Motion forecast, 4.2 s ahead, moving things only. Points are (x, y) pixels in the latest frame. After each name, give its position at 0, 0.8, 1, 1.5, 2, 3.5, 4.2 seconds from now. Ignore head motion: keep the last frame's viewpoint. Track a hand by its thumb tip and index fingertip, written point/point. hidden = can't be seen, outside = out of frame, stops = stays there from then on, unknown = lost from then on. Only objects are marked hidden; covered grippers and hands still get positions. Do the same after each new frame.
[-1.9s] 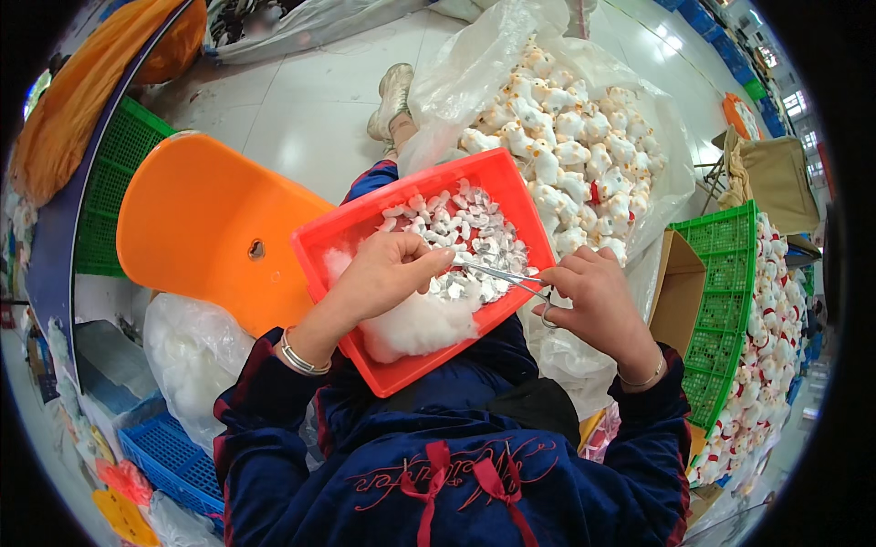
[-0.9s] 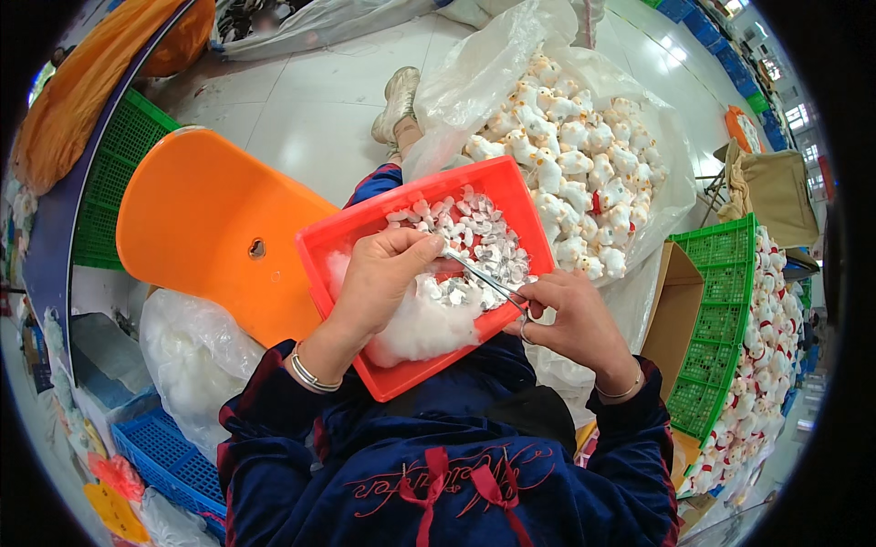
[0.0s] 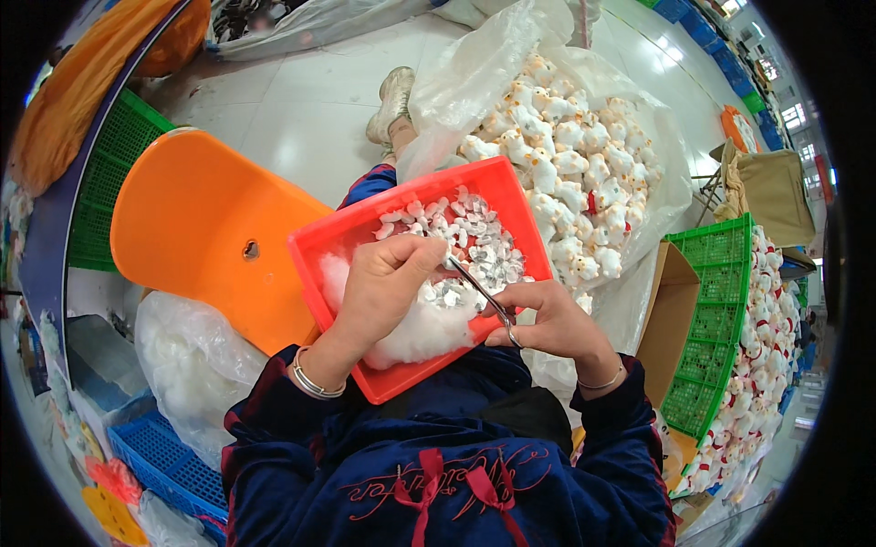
metal forceps: (483, 293) (476, 295) (476, 294) (472, 295) (490, 307) (518, 288) (502, 289)
small white fabric toy part: (443, 256) (435, 264) (434, 261) (429, 254) (437, 272) (464, 253) (442, 228)
left hand: (438, 249)/(451, 254) (430, 251)/(429, 244) (429, 251)/(428, 244) (426, 254)/(427, 247) (466, 279)/(469, 282) (470, 259)/(468, 263) (441, 235)/(446, 247)
right hand: (489, 341)/(490, 319) (486, 348)/(489, 320) (487, 345)/(489, 317) (478, 353)/(478, 319) (502, 354)/(499, 329) (540, 344)/(546, 317) (514, 350)/(518, 306)

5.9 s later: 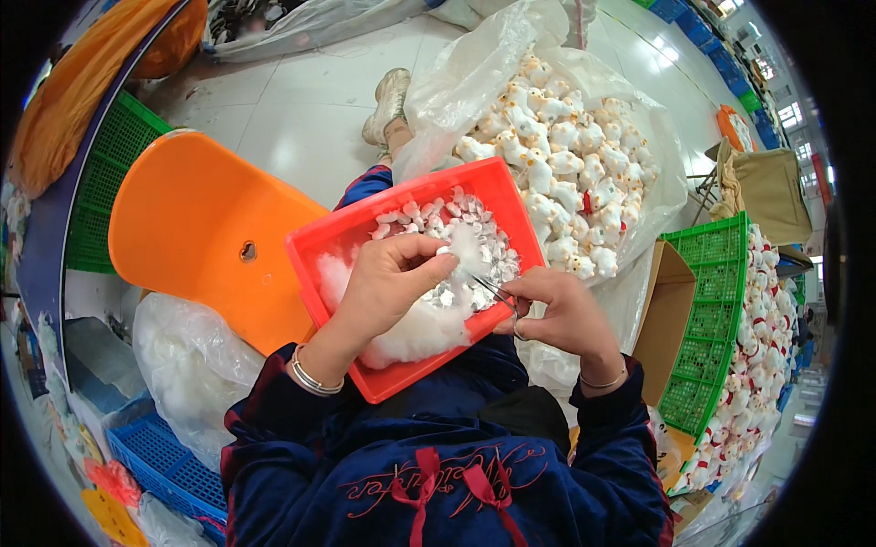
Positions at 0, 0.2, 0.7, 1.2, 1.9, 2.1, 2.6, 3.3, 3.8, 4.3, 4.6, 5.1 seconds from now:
metal forceps: (493, 289) (489, 288) (494, 281) (488, 282) (484, 278) (543, 258) (484, 271) (486, 277) (485, 277) (479, 272) (485, 280) (481, 273)
small white fabric toy part: (445, 253) (435, 257) (427, 249) (424, 257) (422, 252) (419, 255) (418, 249) (424, 246) (415, 253) (418, 251) (428, 255) (419, 254)
tuft of white stuffing: (467, 252) (457, 254) (451, 259) (454, 261) (457, 252) (455, 256) (452, 252) (452, 254) (447, 253) (441, 259) stops
left hand: (450, 260)/(451, 256) (440, 261)/(439, 260) (436, 256)/(437, 246) (433, 258)/(435, 258) (432, 256)/(435, 254) (430, 260)/(431, 254) (429, 254)/(434, 248) (428, 251)/(432, 244) (425, 260)/(427, 253) (423, 256)/(426, 249) (433, 262)/(437, 255) (426, 257)/(429, 249)
right hand: (515, 324)/(504, 296) (512, 327)/(509, 290) (517, 324)/(514, 288) (518, 317)/(512, 277) (517, 317)/(511, 275) (534, 312)/(532, 234) (523, 311)/(520, 259) (506, 314)/(507, 280) (527, 319)/(523, 275) (520, 313)/(517, 273) (513, 318)/(508, 283) (521, 314)/(516, 268)

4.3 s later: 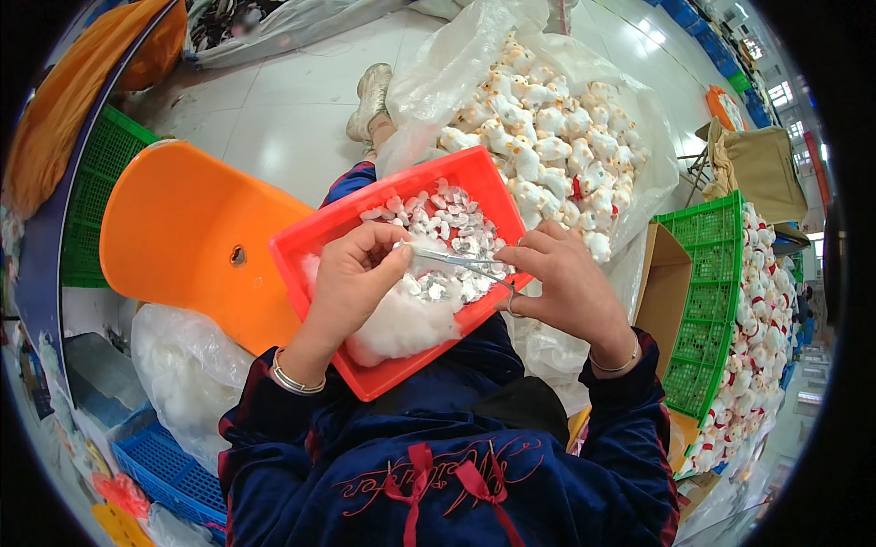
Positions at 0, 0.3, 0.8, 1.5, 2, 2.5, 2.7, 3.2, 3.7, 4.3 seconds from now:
metal forceps: (465, 264) (471, 272) (467, 265) (480, 263) (468, 275) (463, 263) (462, 269) (477, 258) (462, 266) (429, 265)
small white fabric toy part: (401, 246) (411, 250) (403, 249) (377, 233) (408, 253) (399, 256) (396, 252) (381, 237) (399, 238) (395, 214)
tuft of white stuffing: (426, 253) (430, 258) (426, 256) (410, 248) (426, 259) (420, 264) (414, 260) (401, 251) (415, 246) (407, 220)
left hand: (407, 251)/(410, 244) (417, 256)/(421, 249) (410, 252)/(413, 243) (384, 236)/(390, 236) (410, 254)/(414, 254) (405, 259)/(410, 249) (403, 257)/(407, 246) (390, 243)/(395, 240) (399, 240)/(405, 232) (393, 227)/(395, 210)
right hand: (510, 304)/(504, 262) (502, 308)/(496, 273) (510, 304)/(503, 258) (507, 313)/(505, 250) (496, 311)/(491, 280) (502, 308)/(496, 255) (500, 311)/(495, 273) (509, 306)/(501, 258) (485, 310)/(487, 278) (424, 317)/(432, 297)

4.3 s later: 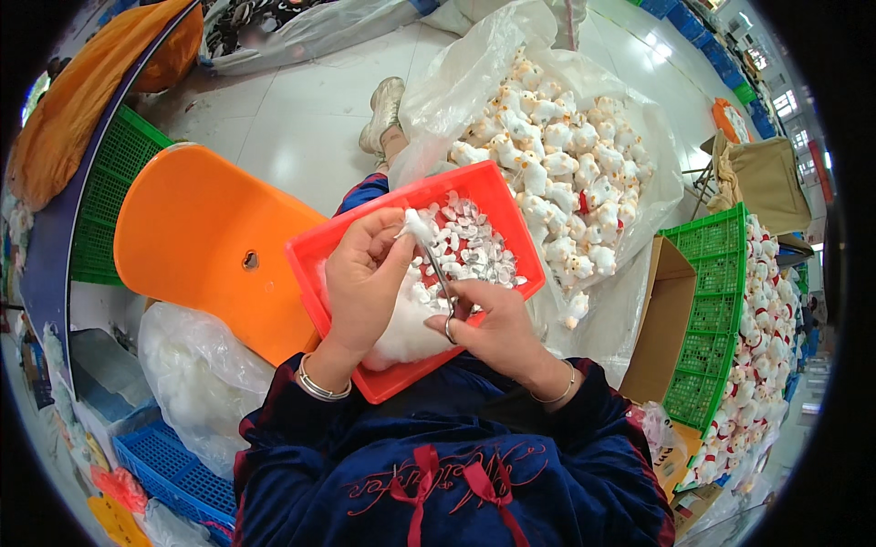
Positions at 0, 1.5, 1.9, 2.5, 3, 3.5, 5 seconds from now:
metal forceps: (439, 273) (442, 270) (444, 271) (440, 268) (458, 266) (453, 257) (457, 258)
small white fabric toy part: (409, 223) (405, 235) (394, 245) (402, 233) (414, 243) (405, 242) (406, 243)
tuft of white stuffing: (420, 230) (418, 234) (407, 242) (409, 232) hidden hidden hidden
left hand: (407, 235)/(409, 219) (409, 248)/(414, 239) (399, 247)/(404, 231) (409, 247)/(411, 238) (409, 241)/(415, 236) (402, 245)/(405, 239) (390, 237)/(399, 236)
right hand: (433, 324)/(442, 304) (451, 323)/(459, 297) (467, 332)/(475, 272) (448, 321)/(456, 290) (484, 305)/(484, 267) (497, 301)/(487, 232) (496, 296)/(492, 257)

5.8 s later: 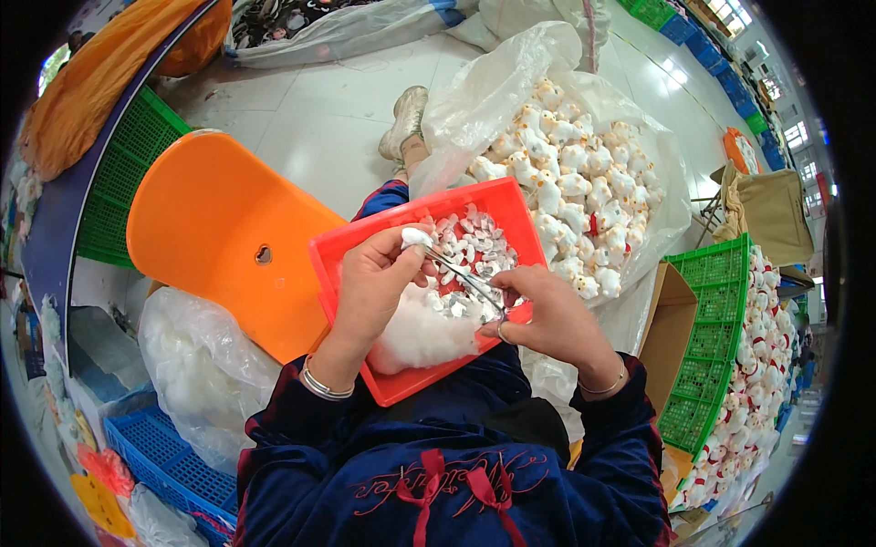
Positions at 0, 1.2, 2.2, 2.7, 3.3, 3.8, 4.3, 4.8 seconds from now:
metal forceps: (464, 276) (471, 263) (460, 275) (470, 268) (466, 269) (469, 276) (481, 270) (492, 265)
small white fabric toy part: (415, 238) (420, 237) (423, 235) (423, 236) (427, 237) (425, 238) (437, 238) (424, 261)
left hand: (422, 250)/(432, 229) (422, 250)/(427, 230) (423, 251)/(428, 226) (421, 253)/(423, 225) (425, 256)/(429, 225) (425, 255)/(430, 231) (425, 250)/(431, 231) (413, 248)/(420, 254)
right hand: (487, 326)/(493, 286) (495, 313)/(502, 265) (478, 328)/(487, 309) (484, 327)/(496, 280) (484, 326)/(488, 289) (491, 322)/(497, 293) (500, 317)/(503, 289) (519, 311)/(521, 271)

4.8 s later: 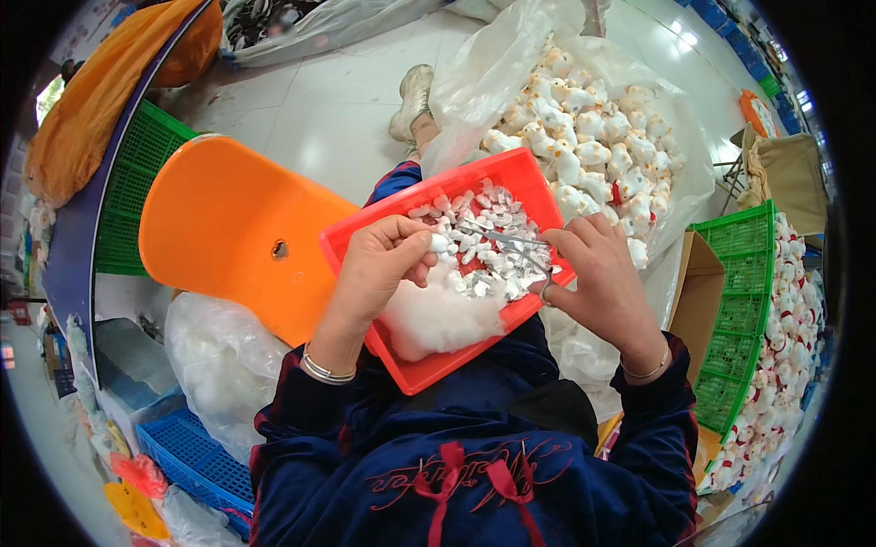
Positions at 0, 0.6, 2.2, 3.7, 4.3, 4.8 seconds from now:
metal forceps: (509, 243) (483, 268) (476, 288) (451, 276) (476, 244) (518, 275)
small white fabric toy part: (438, 243) (446, 237) (444, 255) (402, 217) hidden hidden
left hand: (425, 231)/(433, 237) (433, 237)/(444, 226) (442, 265)/(448, 253) (401, 228)/(408, 219) (460, 292)/(464, 287) (459, 281)/(461, 272)
right hand: (541, 291)/(540, 249) (509, 313)/(514, 283) (488, 339)/(491, 307) (470, 329)/(479, 306) (479, 295)/(482, 277) (510, 287)/(517, 259)

